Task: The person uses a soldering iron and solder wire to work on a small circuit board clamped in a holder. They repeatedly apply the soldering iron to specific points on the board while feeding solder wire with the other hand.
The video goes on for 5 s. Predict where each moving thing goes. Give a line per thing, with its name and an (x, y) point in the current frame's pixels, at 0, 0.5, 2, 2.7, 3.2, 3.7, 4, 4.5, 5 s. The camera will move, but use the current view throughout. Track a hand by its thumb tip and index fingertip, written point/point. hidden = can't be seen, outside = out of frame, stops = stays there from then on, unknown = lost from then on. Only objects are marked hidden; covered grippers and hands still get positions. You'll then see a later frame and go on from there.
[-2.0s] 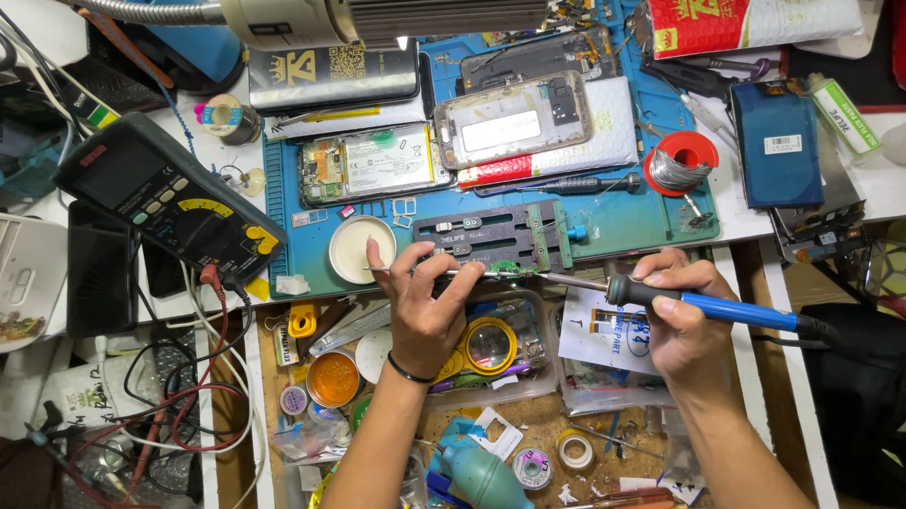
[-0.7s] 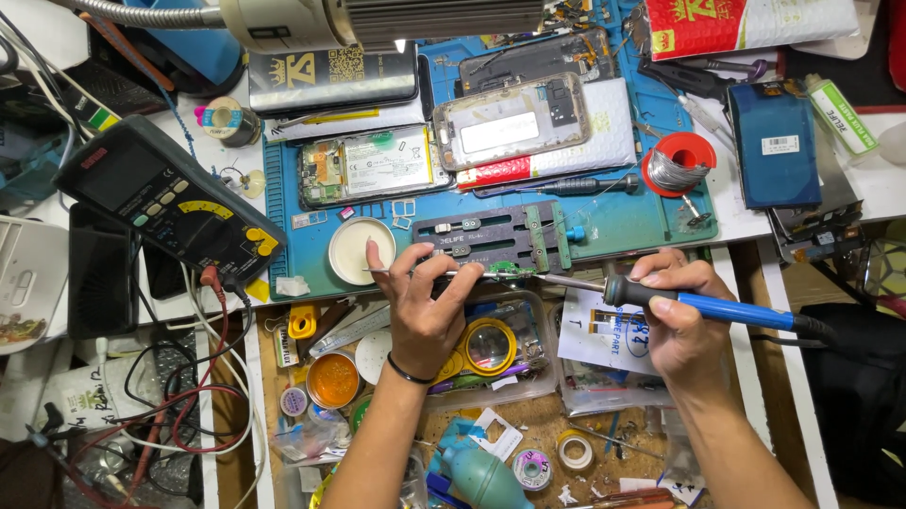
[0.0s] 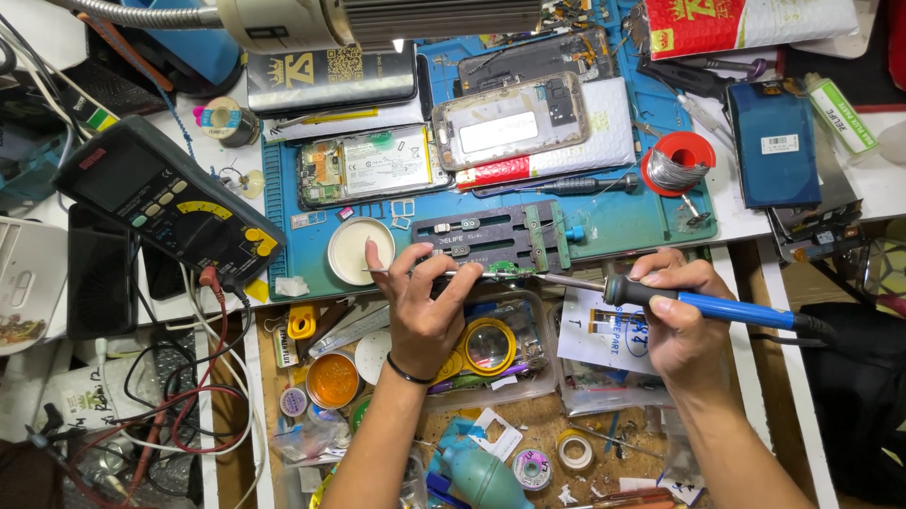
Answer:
right hand: (655, 303)/(651, 297) (674, 294)/(669, 283) (648, 282)/(644, 269) (647, 281)/(645, 266) (647, 282)/(645, 267) (648, 287)/(646, 276) (662, 293)/(658, 287) (659, 298)/(653, 290) (657, 297)/(649, 289)

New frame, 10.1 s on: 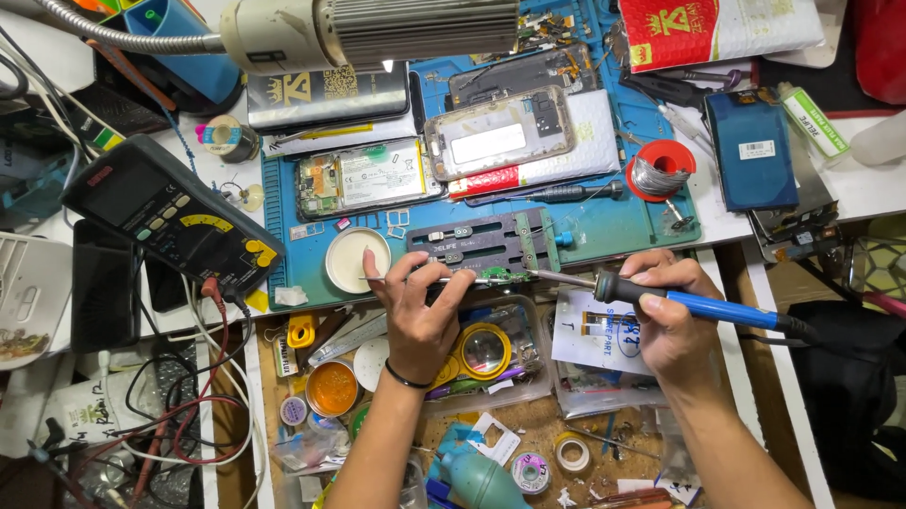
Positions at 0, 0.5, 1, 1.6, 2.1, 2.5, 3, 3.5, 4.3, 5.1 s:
right hand: (649, 297)/(639, 287) (648, 295)/(641, 284) (644, 281)/(640, 269) (638, 280)/(634, 268) (637, 282)/(634, 269) (638, 281)/(634, 269) (638, 281)/(634, 268) (637, 280)/(633, 268) (651, 283)/(646, 273) (654, 278)/(647, 270)

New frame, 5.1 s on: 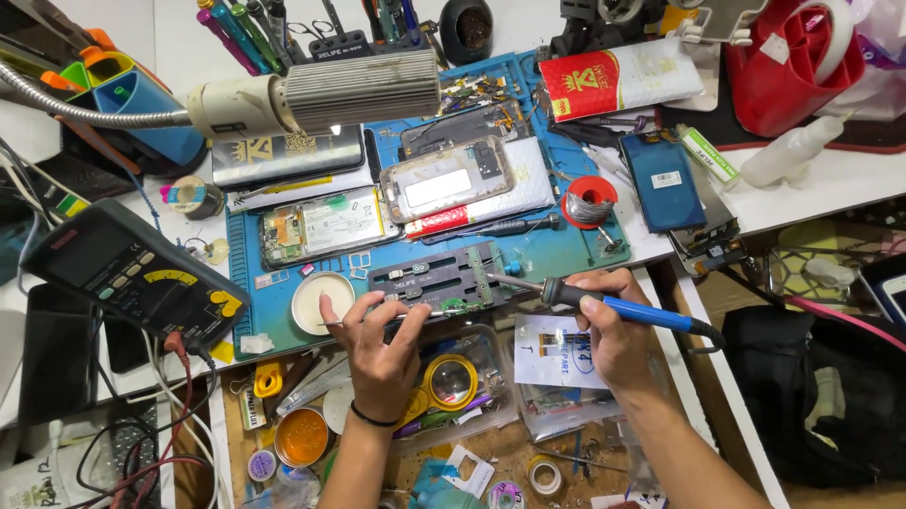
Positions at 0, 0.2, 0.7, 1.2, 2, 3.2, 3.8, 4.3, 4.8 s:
blue-handled soldering iron: (596, 301) (596, 298) (602, 291) (613, 286) (636, 289) (659, 286) (520, 43) (512, 3) (513, 2)
thin metal tweezers: (396, 317) (376, 322) (330, 428) (325, 394) (369, 389) (353, 411) (347, 419) (356, 405) (350, 412)
left hand: (415, 319)/(428, 307) (391, 319)/(411, 308) (333, 431)/(344, 420) (340, 404)/(350, 397) (367, 399)/(362, 382) (371, 411)/(362, 400) (359, 422)/(340, 411) (362, 415)/(345, 400) (352, 417)/(346, 403)
right hand: (589, 297)/(584, 291) (589, 294)/(583, 288) (593, 291)/(592, 284) (605, 279)/(605, 276) (650, 277)/(633, 285) (659, 287)/(660, 277) (517, 28)/(524, 44) outside/(517, 5) outside/(514, 5)

